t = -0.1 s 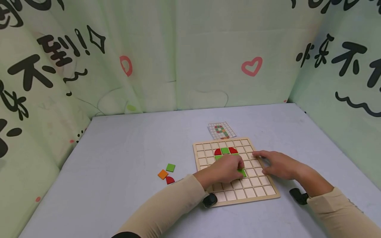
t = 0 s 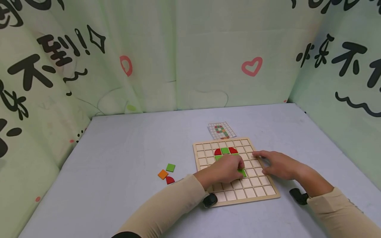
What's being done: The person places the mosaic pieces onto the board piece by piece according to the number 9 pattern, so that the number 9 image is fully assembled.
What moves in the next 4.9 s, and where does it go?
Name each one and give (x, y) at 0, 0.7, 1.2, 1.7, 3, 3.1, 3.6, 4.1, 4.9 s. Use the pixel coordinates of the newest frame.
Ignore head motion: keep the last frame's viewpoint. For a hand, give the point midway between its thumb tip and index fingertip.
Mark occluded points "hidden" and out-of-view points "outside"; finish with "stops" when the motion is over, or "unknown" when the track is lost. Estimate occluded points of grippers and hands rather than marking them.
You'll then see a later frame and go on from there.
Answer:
left hand: (246, 172) (248, 173) (248, 174) (247, 174) (229, 165) (224, 165) (202, 164) (189, 165) (172, 164)

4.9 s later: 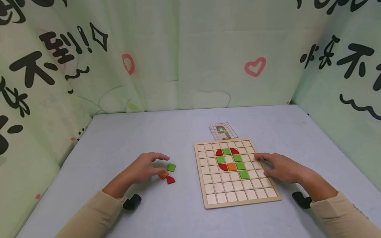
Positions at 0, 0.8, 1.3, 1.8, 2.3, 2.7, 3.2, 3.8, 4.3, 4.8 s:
green square tile: (171, 167) (172, 168) (172, 167) (172, 168) (173, 167) (173, 166) (178, 165) (197, 167) (215, 170) (224, 171)
left hand: (173, 164) (176, 165) (176, 164) (177, 166) (177, 165) (178, 165) (183, 165) (202, 166) (219, 169) (229, 170)

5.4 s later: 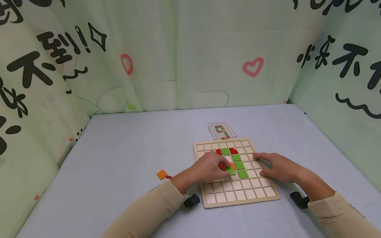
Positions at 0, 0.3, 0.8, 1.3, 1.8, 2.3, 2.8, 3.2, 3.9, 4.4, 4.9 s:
green square tile: (230, 171) (234, 172) (237, 174) (244, 177) (246, 181) (245, 184) (244, 184) (244, 184) (245, 185) (246, 184) (248, 184)
left hand: (235, 171) (239, 172) (242, 172) (247, 176) (249, 179) (249, 183) (248, 183) (248, 183) (247, 182) (249, 183) (250, 182)

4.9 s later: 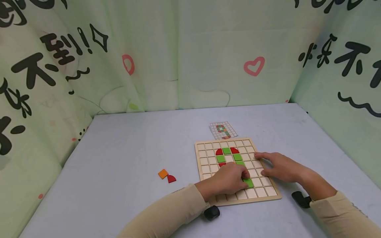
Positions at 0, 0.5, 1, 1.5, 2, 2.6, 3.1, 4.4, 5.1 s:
left hand: (251, 182) (251, 182) (251, 183) (251, 183) (247, 179) (234, 170) (216, 165) (181, 163) (172, 166)

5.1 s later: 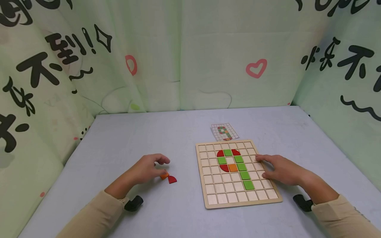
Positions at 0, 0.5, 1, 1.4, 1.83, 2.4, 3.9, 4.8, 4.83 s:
red quarter-circle tile: (172, 179) (172, 179) (172, 179) (173, 178) (175, 176) (176, 176) (176, 173) (180, 173) (180, 173)
left hand: (173, 167) (176, 172) (179, 176) (179, 177) (180, 174) (181, 173) (183, 173) (186, 172) (186, 172)

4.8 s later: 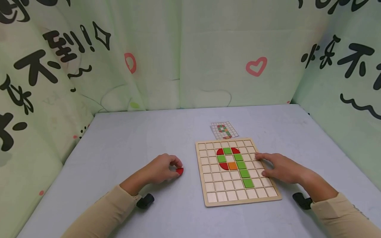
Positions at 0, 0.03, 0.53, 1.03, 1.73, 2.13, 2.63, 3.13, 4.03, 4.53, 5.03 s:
red quarter-circle tile: (180, 171) (180, 171) (185, 171) (192, 172) (200, 174) (205, 176) (213, 179) (223, 181) (236, 182) (243, 184) (245, 187)
left hand: (186, 171) (186, 171) (191, 171) (198, 171) (206, 174) (211, 177) (218, 179) (227, 181) (241, 182) (247, 183) (250, 186)

